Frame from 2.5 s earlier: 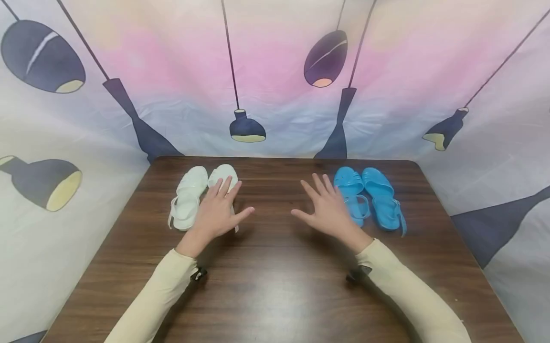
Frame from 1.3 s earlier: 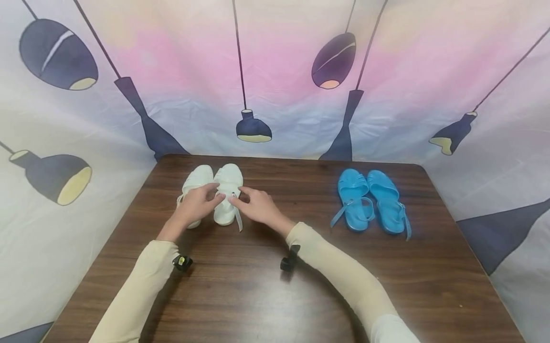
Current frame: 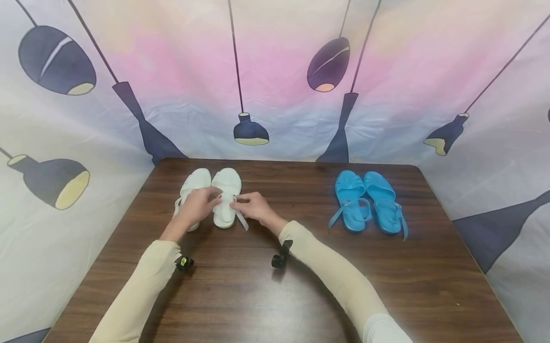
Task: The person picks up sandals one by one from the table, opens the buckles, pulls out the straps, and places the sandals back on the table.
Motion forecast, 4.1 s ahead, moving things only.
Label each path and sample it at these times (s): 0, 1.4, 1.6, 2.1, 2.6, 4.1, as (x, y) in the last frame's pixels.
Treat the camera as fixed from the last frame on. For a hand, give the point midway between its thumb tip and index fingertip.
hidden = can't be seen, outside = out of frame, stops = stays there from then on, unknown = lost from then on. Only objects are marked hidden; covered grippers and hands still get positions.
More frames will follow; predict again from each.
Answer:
white sandal: (225, 197) (280, 204) (286, 207) (294, 218) stops
left hand: (214, 196) (266, 202) (273, 207) (282, 218) (283, 222) (299, 229)
right hand: (224, 201) (279, 206) (286, 211) (296, 222) (298, 227) (303, 234)

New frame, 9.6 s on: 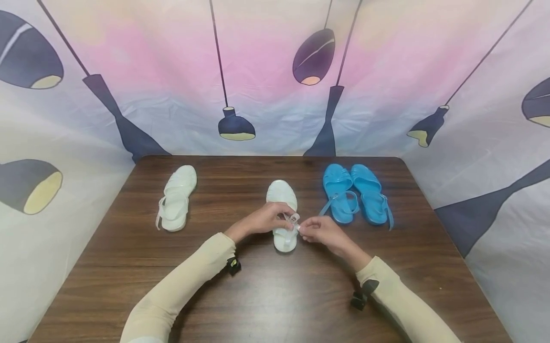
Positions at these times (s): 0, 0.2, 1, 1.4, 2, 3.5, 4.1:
right hand: (293, 231) (292, 230) (290, 227) (291, 227) (292, 226) (291, 213) (302, 230)

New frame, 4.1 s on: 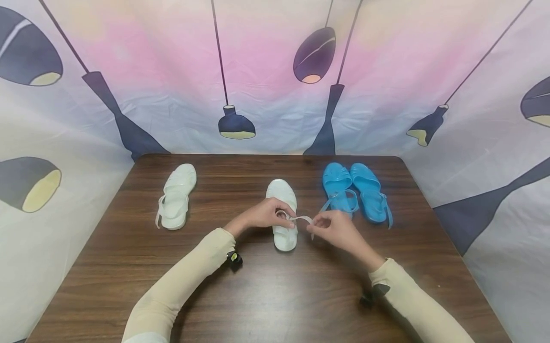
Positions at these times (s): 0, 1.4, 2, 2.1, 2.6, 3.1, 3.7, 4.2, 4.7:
left hand: (288, 223) (281, 218) (277, 215) (277, 215) (284, 220) (282, 218) (283, 219) (285, 221) (279, 215)
right hand: (302, 229) (285, 222) stops

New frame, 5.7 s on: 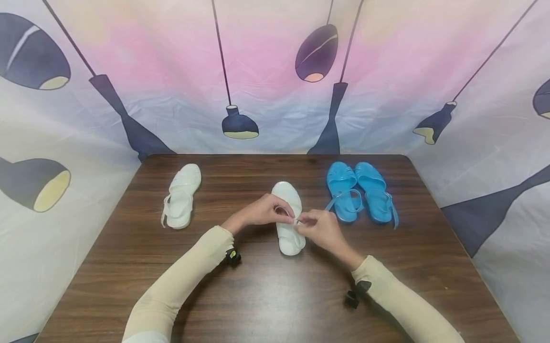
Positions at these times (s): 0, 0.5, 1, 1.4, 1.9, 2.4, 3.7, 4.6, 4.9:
left hand: (286, 221) (283, 220) (288, 223) (287, 224) (287, 223) (279, 219) (283, 204) (272, 224) (278, 234)

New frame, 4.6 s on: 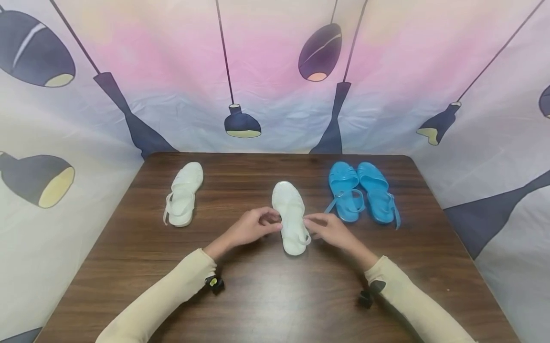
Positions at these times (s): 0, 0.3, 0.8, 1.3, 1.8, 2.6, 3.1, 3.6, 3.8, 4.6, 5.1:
white sandal: (290, 218) (291, 218) (291, 218) (283, 211) (265, 198) (228, 191) (218, 192) stops
left hand: (274, 223) (279, 233) (279, 232) (271, 225) (251, 211) (187, 186) (163, 191) (166, 195) (166, 196) (163, 196) (158, 193)
right hand: (297, 221) (294, 224) (291, 223) (284, 218) (265, 205) (230, 195) (219, 195) (214, 197) (215, 197) (214, 195) (218, 188)

